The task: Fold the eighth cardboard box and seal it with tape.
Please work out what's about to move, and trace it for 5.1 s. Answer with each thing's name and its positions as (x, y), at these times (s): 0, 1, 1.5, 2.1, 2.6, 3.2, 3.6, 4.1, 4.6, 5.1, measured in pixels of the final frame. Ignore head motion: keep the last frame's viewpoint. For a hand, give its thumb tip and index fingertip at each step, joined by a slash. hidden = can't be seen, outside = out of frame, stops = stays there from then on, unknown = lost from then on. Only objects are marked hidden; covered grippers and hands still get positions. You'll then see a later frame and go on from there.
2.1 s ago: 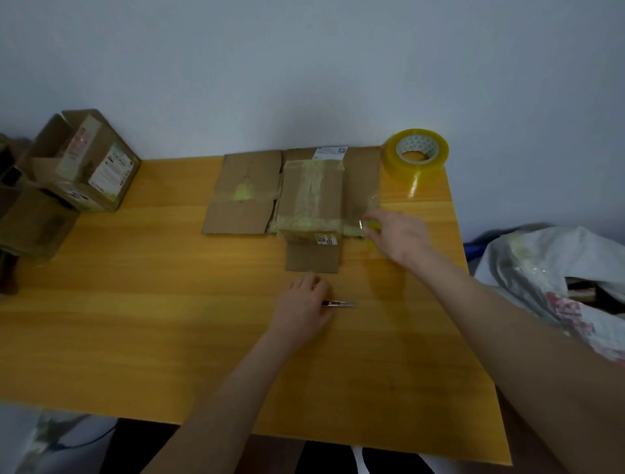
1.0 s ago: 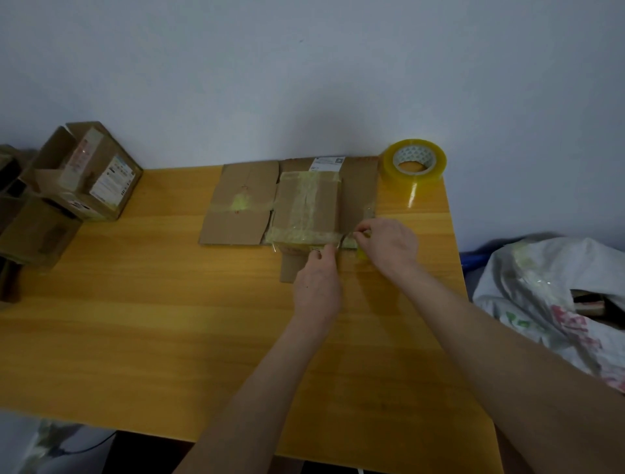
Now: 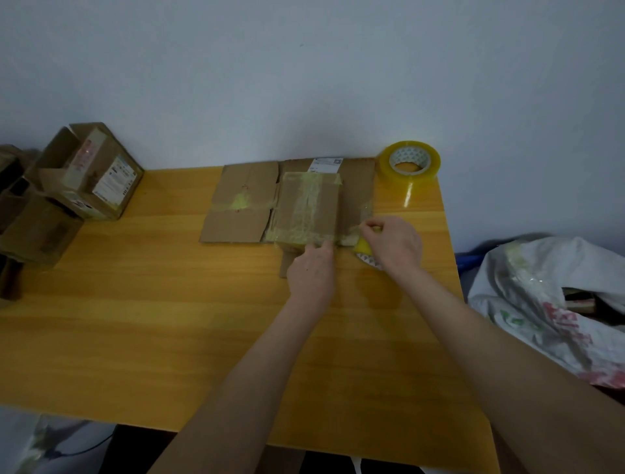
small taped cardboard box: (307, 216) (307, 216) (307, 216) (303, 211) (308, 213) (308, 213) (308, 212) (308, 212) (301, 207) (304, 232)
thin yellow tape roll: (373, 250) (389, 264) (372, 273) (382, 277) stops
left hand: (319, 258)/(326, 246) (369, 242)/(370, 235) (359, 249)/(357, 258) (271, 238)/(273, 214) (269, 241)/(272, 215) (291, 239)/(278, 218) (303, 239)/(275, 219) (286, 237)/(276, 211) (318, 225)/(278, 198) (263, 233)/(255, 207)
right hand: (364, 220)/(360, 224) (377, 249)/(392, 211) (364, 260)/(363, 240) (315, 241)/(329, 216) (339, 242)/(330, 222) (313, 247)/(329, 228) (305, 241)/(327, 224) (311, 246)/(328, 222) (319, 248)/(317, 216) (308, 212)/(325, 199)

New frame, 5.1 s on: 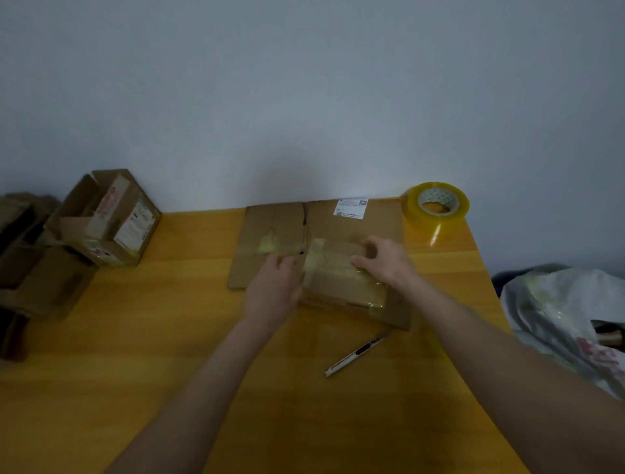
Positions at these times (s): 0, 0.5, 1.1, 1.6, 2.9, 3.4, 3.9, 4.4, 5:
small taped cardboard box: (342, 277) (334, 234) (329, 262) (321, 262) (323, 260) (323, 260) (323, 260) (323, 260) (327, 254)
thin yellow tape roll: (439, 341) (439, 341) (439, 341) (443, 312) (428, 293) (394, 295) (379, 287) (374, 278) (393, 277)
left hand: (306, 282)/(296, 255) (340, 253)/(305, 231) (346, 290)/(342, 246) (345, 286)/(340, 242) (277, 256)/(283, 266) (259, 278)/(263, 284) (271, 276)/(274, 281) (282, 268)/(278, 247) (322, 286)/(343, 263)
right hand: (349, 257)/(361, 242) (356, 221)/(373, 222) (379, 275)/(396, 271) (432, 318)/(430, 304) (399, 277)/(416, 285) (376, 277)/(376, 268) (367, 272)/(369, 267) (360, 267)/(367, 262) (382, 274)/(384, 257)

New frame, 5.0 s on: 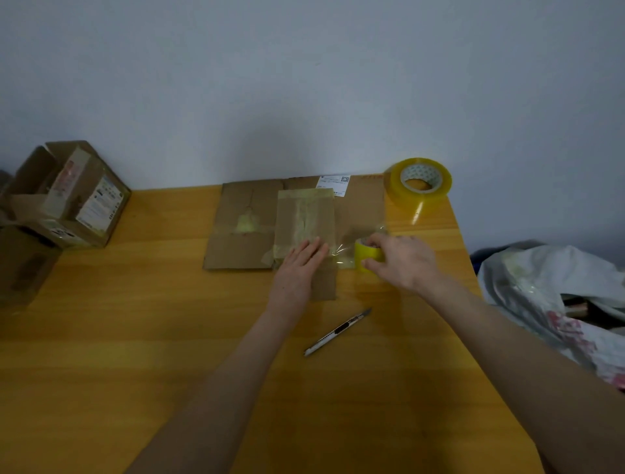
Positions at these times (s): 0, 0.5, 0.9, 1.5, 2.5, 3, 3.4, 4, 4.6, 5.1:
thin yellow tape roll: (372, 256) (389, 256) (373, 268) (372, 275) (364, 273) (379, 281) (396, 278) (420, 287) (415, 297) (414, 300)
slim utility knife: (337, 332) (337, 332) (337, 332) (338, 326) (332, 321) (329, 319) (314, 317) (314, 317) (360, 325) (360, 337)
left hand: (300, 267)/(322, 242) (344, 246)/(327, 233) (325, 261)/(322, 245) (339, 343)/(330, 332) (313, 288)/(323, 268) (319, 324)/(327, 306) (377, 255)/(374, 240) (351, 261)/(354, 255) (354, 312)/(355, 311) (274, 252)/(262, 234)
right hand: (362, 253)/(364, 235) (375, 245)/(375, 233) (354, 261)/(355, 249) (354, 259)/(358, 259) (349, 253)/(346, 256) (368, 250)/(370, 252) (385, 254)/(387, 253) (408, 291)/(403, 270) (390, 263)/(387, 256) (315, 266)/(323, 240)

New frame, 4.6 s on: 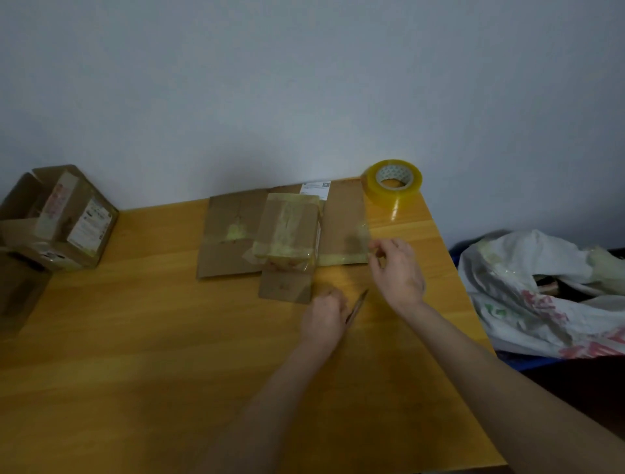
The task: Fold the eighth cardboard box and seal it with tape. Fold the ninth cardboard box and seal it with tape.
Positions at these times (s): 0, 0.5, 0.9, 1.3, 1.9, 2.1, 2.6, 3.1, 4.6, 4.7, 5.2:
small taped cardboard box: (288, 237) (290, 236) (292, 238) (293, 239) (296, 233) (296, 236) (285, 207) (166, 217) outside stops
left hand: (345, 301)/(345, 301) (265, 253)/(253, 238) (264, 263)/(258, 238) (293, 265)/(257, 240) (281, 242)/(259, 235) (265, 245)/(269, 248) (239, 234)/(241, 219) (55, 248)/(88, 241) outside outside (220, 245)/(218, 226)
right hand: (373, 252)/(370, 246) (305, 262)/(310, 238) (312, 261)/(312, 237) (295, 266)/(313, 244) (297, 248)/(323, 236) (309, 245)/(319, 252) (307, 215)/(308, 228) (170, 200)/(174, 238) (14, 249)/(32, 220) (50, 247)/(62, 218) (248, 242)/(252, 217)

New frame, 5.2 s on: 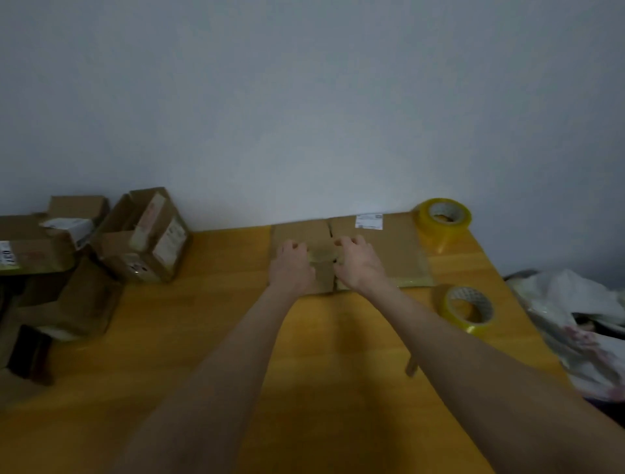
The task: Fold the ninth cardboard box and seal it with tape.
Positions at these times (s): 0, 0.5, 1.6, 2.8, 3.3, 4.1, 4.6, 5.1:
larger cardboard box with white label: (350, 253) (342, 260) (337, 225) (347, 247) (349, 248) (364, 244) (351, 253) (339, 248)
left hand: (310, 262)/(305, 246) (366, 255)/(355, 238) (294, 210)/(243, 217) (290, 264)/(289, 256) (345, 221)/(344, 191) (300, 213)/(317, 215) (370, 236)/(356, 209) (302, 243)/(315, 245)
right hand: (338, 259)/(339, 238) (406, 249)/(418, 236) (430, 220)/(422, 212) (433, 221)/(429, 219) (442, 214)/(437, 215) (425, 185)/(420, 191) (398, 212)/(399, 188) (395, 195)/(398, 188)

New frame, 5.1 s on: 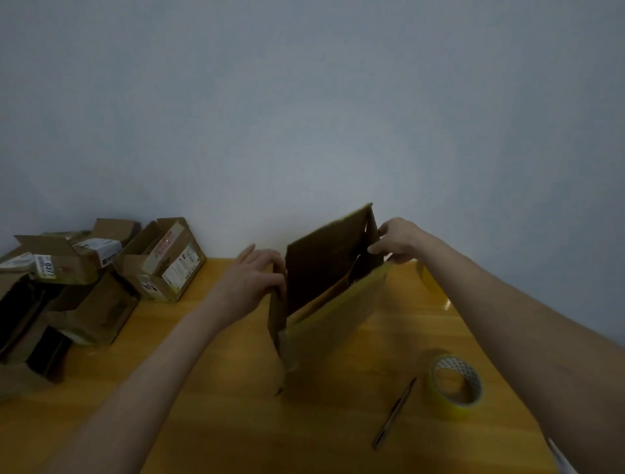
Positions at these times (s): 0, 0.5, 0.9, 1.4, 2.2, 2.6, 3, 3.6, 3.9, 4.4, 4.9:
larger cardboard box with white label: (327, 293) (320, 289) (315, 299) (325, 298) (322, 317) (320, 320) (324, 323) (319, 329) (322, 330) (334, 334) (334, 337)
thin yellow tape roll: (454, 384) (454, 384) (454, 384) (454, 384) (454, 384) (454, 384) (454, 384) (454, 384) (454, 384) (452, 350) (336, 316)
left hand: (268, 291)/(280, 295) (264, 260)/(267, 243) (250, 270)/(258, 244) (270, 318)/(280, 305) (297, 313)/(249, 272) (301, 318)/(262, 282) (307, 321)/(278, 289) (324, 335)/(321, 309) (319, 332)/(321, 316) (324, 334)/(327, 320) (318, 332)/(324, 320)
right hand: (373, 251)/(381, 244) (382, 267)/(384, 268) (373, 276)/(372, 278) (360, 262)/(356, 277) (352, 294)/(366, 305) (344, 268)/(349, 270) (358, 303)/(372, 288) (363, 303)/(370, 285) (402, 317)/(415, 326) (456, 342)/(447, 346) (347, 319)/(335, 311)

